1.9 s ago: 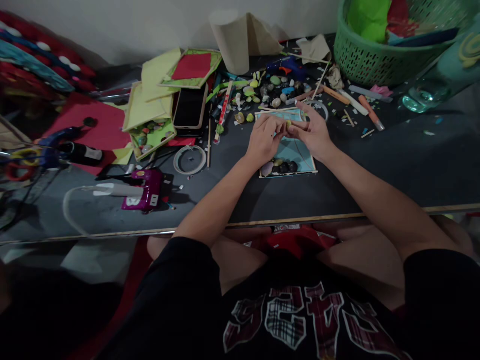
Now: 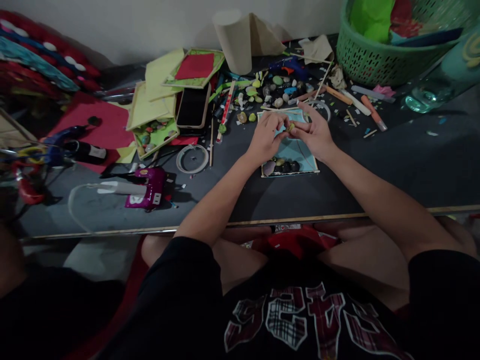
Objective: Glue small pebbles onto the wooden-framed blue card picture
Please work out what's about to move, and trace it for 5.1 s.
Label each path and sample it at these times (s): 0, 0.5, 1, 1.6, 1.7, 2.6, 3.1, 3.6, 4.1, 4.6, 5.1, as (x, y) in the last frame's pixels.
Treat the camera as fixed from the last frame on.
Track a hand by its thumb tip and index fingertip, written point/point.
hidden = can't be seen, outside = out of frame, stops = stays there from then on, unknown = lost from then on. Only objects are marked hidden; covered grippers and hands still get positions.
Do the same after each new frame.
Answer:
left hand: (290, 132)/(282, 132) (287, 132)/(284, 130) (288, 133)/(284, 131) (285, 126)/(284, 122) (285, 128)/(283, 125) (288, 133)/(288, 123) (286, 134)/(289, 123) (288, 131)/(288, 127) (286, 134)/(286, 131) (287, 142)/(290, 133) (287, 146)/(292, 136)
right hand: (292, 132)/(293, 103) (292, 131)/(294, 102) (288, 129)/(296, 103) (287, 129)/(298, 96) (285, 130)/(296, 97) (287, 128)/(297, 97) (293, 129)/(291, 101) (293, 127)/(297, 101) (286, 131)/(292, 105) (288, 140)/(286, 115) (286, 142)/(286, 117)

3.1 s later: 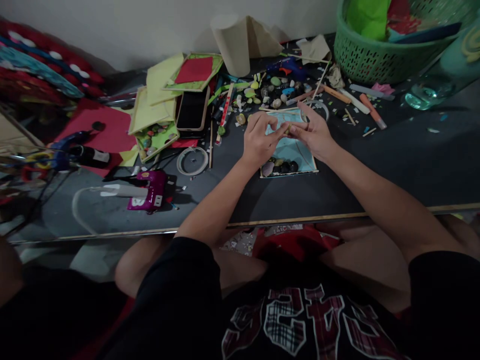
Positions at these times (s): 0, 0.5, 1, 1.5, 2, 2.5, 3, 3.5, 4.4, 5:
small yellow-green pebble: (289, 127) (290, 128) (288, 132) hidden hidden hidden hidden hidden hidden (285, 140)
left hand: (284, 134)/(287, 124) (286, 132)/(286, 127) (284, 135)/(284, 131) (285, 142)/(289, 134) (285, 146)/(291, 137) (287, 144)/(284, 143) (283, 141)/(287, 138) (284, 142)/(287, 136) (280, 140)/(282, 140) (279, 140)/(283, 141)
right hand: (291, 129)/(289, 102) (291, 128)/(295, 101) (284, 132)/(290, 106) (286, 140)/(285, 115) (285, 143)/(285, 117) stops

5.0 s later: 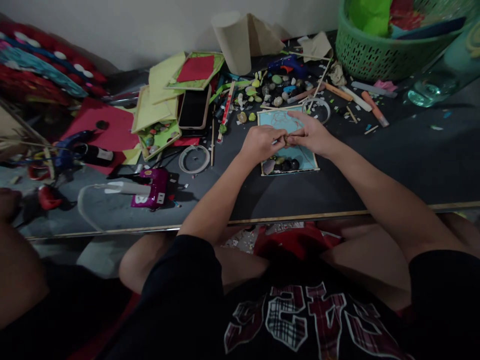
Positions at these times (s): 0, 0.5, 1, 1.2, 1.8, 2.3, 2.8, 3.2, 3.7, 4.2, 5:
small yellow-green pebble: (286, 138) (287, 137) (287, 136) (286, 137) (289, 129) (289, 130) (287, 133) (286, 133) (290, 128) (290, 132) (288, 134)
left hand: (280, 138)/(284, 139) (283, 140)/(287, 136) (282, 140)/(288, 134) (282, 139)/(286, 137) (283, 131)/(288, 122) (285, 132)/(282, 130) (284, 135)/(285, 130) (282, 131)/(280, 126) (287, 131)/(285, 126) stops
right hand: (282, 141)/(285, 115) (284, 138)/(286, 114) (284, 138)/(287, 113) (283, 138)/(287, 113) (285, 127)/(290, 106) (285, 127)/(291, 105) (282, 131)/(288, 106) (284, 131)/(292, 102) (291, 126)/(291, 103) (285, 130)/(292, 107) (284, 133)/(293, 102)

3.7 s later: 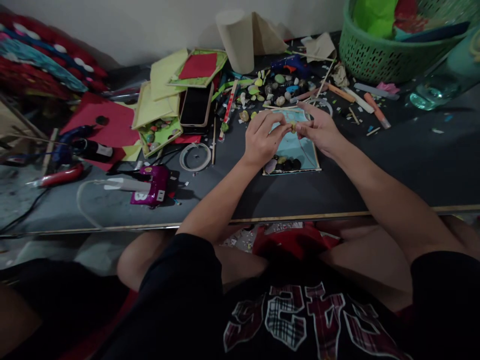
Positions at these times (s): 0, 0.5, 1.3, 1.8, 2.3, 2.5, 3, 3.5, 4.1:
left hand: (289, 131)/(287, 126) (287, 131)/(288, 129) (286, 132)/(290, 127) (286, 130)/(289, 124) (284, 127)/(284, 123) (283, 124)/(280, 119) (290, 130)/(289, 124) (287, 129)/(285, 129) (289, 130)/(286, 131)
right hand: (294, 126)/(293, 103) (287, 130)/(294, 108) (286, 133)/(295, 102) (285, 131)/(293, 101) (285, 129)/(294, 101) (288, 126)/(297, 97) (292, 125)/(297, 99) (291, 129)/(293, 103) (288, 135)/(290, 106)

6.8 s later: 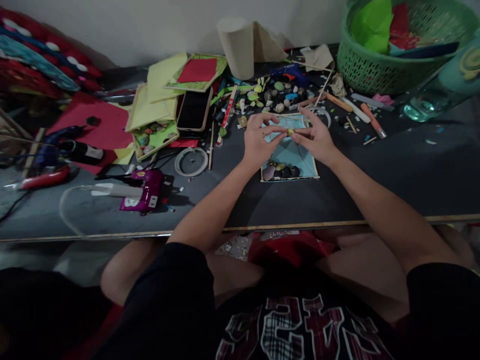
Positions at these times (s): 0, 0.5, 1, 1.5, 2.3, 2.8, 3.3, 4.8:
left hand: (288, 133)/(283, 130) (288, 136)/(284, 135) (287, 133)/(280, 132) (289, 135)/(287, 134) (274, 123)/(276, 121) (292, 138)/(294, 127) (288, 141)/(286, 134) (288, 139)/(289, 133)
right hand: (291, 136)/(294, 107) (290, 137)/(294, 110) (289, 142)/(292, 109) (288, 141)/(295, 101) (293, 138)/(299, 99) (292, 139)/(293, 105) (294, 142)/(294, 104) (284, 136)/(289, 137)

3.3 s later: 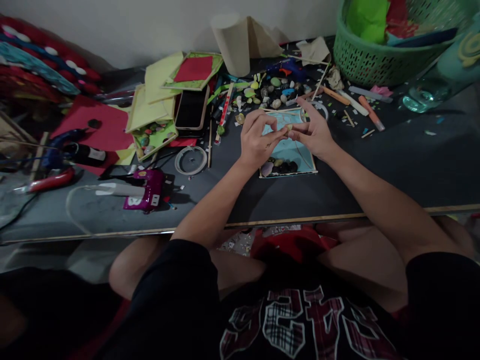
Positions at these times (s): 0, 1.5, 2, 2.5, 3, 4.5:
small yellow-green pebble: (289, 128) (285, 131) (288, 136) (287, 127) (290, 127) (298, 160)
left hand: (286, 137)/(283, 130) (286, 135)/(286, 129) (291, 138)/(292, 131) (288, 133)/(286, 121) (287, 133)/(284, 125) (268, 126)/(268, 123)
right hand: (291, 137)/(290, 100) (282, 132)/(286, 133) (292, 121)/(293, 117) (287, 127)/(279, 115) (287, 129)/(282, 122) (295, 164)/(298, 159)

